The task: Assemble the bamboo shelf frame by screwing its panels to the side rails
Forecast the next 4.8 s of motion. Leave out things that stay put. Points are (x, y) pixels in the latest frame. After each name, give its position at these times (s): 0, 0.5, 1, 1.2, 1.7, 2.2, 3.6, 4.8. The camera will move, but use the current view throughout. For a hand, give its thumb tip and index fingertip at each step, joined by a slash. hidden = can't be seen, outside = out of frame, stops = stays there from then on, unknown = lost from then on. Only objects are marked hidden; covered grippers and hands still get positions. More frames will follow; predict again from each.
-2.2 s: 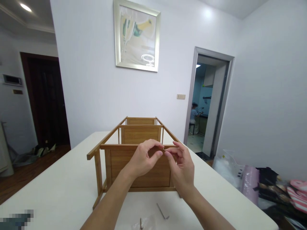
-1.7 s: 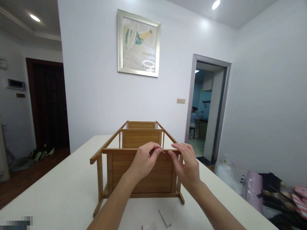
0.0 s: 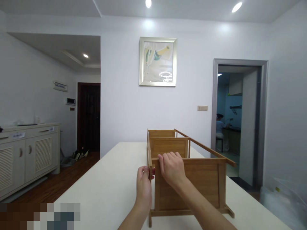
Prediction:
right hand: (161, 156)/(164, 164) (162, 159)/(164, 165) (171, 173)/(166, 159) (172, 174)/(166, 159) (174, 173)/(167, 159) (176, 166)/(169, 158) (179, 168)/(172, 159) (179, 167)/(172, 158)

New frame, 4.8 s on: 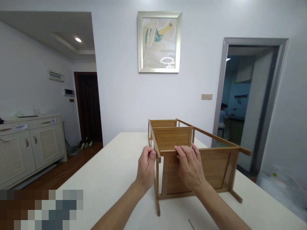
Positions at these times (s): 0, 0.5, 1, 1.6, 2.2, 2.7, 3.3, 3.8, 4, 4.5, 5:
bamboo shelf frame: (188, 161) (189, 160) (189, 160) (190, 161) (191, 160) (190, 159) (188, 161) (186, 161) (183, 162) stops
metal screw: hidden hidden hidden hidden hidden (156, 153) (152, 152) (151, 151) (148, 153) (142, 152) hidden
left hand: (154, 150)/(156, 155) (154, 151)/(156, 156) (155, 151)/(156, 156) (156, 152)/(156, 155) (155, 151)/(156, 153) (157, 152)/(155, 152) (153, 152)/(152, 151) (150, 150)/(151, 150) (147, 150)/(148, 151) (141, 152)/(143, 151) (137, 150)/(141, 148)
right hand: (182, 156)/(175, 147) (183, 156)/(175, 147) (184, 157)/(175, 148) (184, 157)/(176, 147) (184, 159)/(176, 148) (184, 159)/(176, 148) (218, 172)/(217, 170) (229, 169)/(222, 168) (227, 170)/(220, 171) (230, 168)/(219, 171) (226, 168)/(217, 168)

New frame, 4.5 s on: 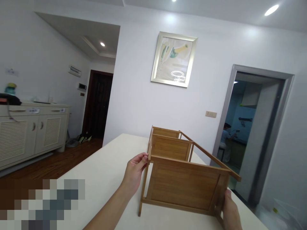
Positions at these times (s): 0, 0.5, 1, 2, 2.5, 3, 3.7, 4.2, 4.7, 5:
bamboo shelf frame: (181, 172) (181, 173) (180, 172) (176, 166) stops
left hand: (148, 156)/(148, 155) (143, 154)/(147, 153) (146, 156)/(146, 158) (144, 151)/(144, 153) (145, 150)/(146, 152) (143, 149)/(145, 149) (145, 151)/(146, 151) (144, 150)/(147, 152) (146, 151)/(146, 150) (145, 151)/(145, 150)
right hand: (226, 188)/(215, 191) (223, 187)/(213, 187) (214, 194)/(208, 190) (208, 184)/(203, 186) (210, 185)/(205, 182) stops

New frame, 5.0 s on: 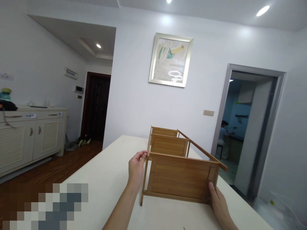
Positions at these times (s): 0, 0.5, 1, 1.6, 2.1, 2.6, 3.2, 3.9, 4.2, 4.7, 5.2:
left hand: (146, 152)/(147, 151) (147, 148)/(145, 157) (147, 151)/(146, 157) (145, 151)/(146, 156) (147, 150)/(145, 158) (147, 152)/(147, 156) (155, 191)/(152, 182) (152, 199)/(151, 194) (153, 198)/(154, 192) (153, 199)/(153, 191) (153, 192)/(151, 186)
right hand: (209, 182)/(205, 181) (210, 182)/(206, 180) (210, 182)/(206, 179) (210, 182)/(206, 182) (210, 182)/(206, 179) (210, 182)/(206, 179) (205, 187)/(202, 182) (209, 191)/(203, 190) (209, 198)/(204, 191) (209, 200)/(204, 192) (207, 196)/(206, 193)

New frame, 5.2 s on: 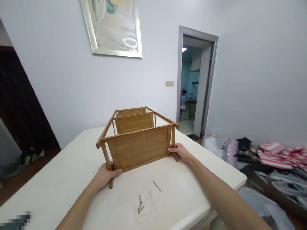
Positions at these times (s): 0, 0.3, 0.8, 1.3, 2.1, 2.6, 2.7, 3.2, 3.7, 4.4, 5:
metal screw: (140, 198) (140, 198) (140, 198) (140, 198) (140, 198) (140, 198) (140, 198) (140, 198) (140, 198) (140, 201) (135, 171)
left hand: (123, 170)/(122, 165) (123, 169)/(123, 165) (121, 171)/(121, 166) (121, 169)/(121, 163) (120, 169)/(121, 163) (120, 169)/(121, 164) (120, 169)/(120, 165) (119, 168)/(119, 166) (119, 168)/(120, 165) (119, 170)/(120, 166) (111, 162)/(109, 156)
right hand: (169, 150)/(169, 148) (169, 149)/(169, 148) (168, 151)/(169, 148) (166, 150)/(168, 148) (166, 151)/(168, 148) (168, 143)/(174, 143) (165, 146)/(170, 147) (145, 184)/(144, 186) (148, 182)/(146, 186) (142, 196)/(135, 202) (136, 170)/(133, 172)

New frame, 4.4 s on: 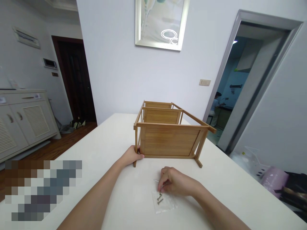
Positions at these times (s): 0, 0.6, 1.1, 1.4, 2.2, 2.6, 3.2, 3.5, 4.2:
metal screw: (160, 193) (158, 163) (140, 160) (141, 159) hidden hidden hidden hidden hidden
left hand: (144, 157)/(144, 154) (139, 148)/(137, 142) (140, 162)/(141, 162) (138, 162)/(139, 161) (130, 154)/(128, 155) (134, 156)/(134, 155) (134, 155)/(137, 155) (134, 155)/(135, 156) (130, 154)/(129, 155)
right hand: (164, 190)/(157, 192) (160, 163)/(157, 164) (143, 159)/(142, 156) (145, 160)/(145, 157) (153, 159)/(150, 160) (152, 160)/(150, 161) (161, 161)/(159, 163) (196, 160)/(197, 161) (193, 156)/(193, 153)

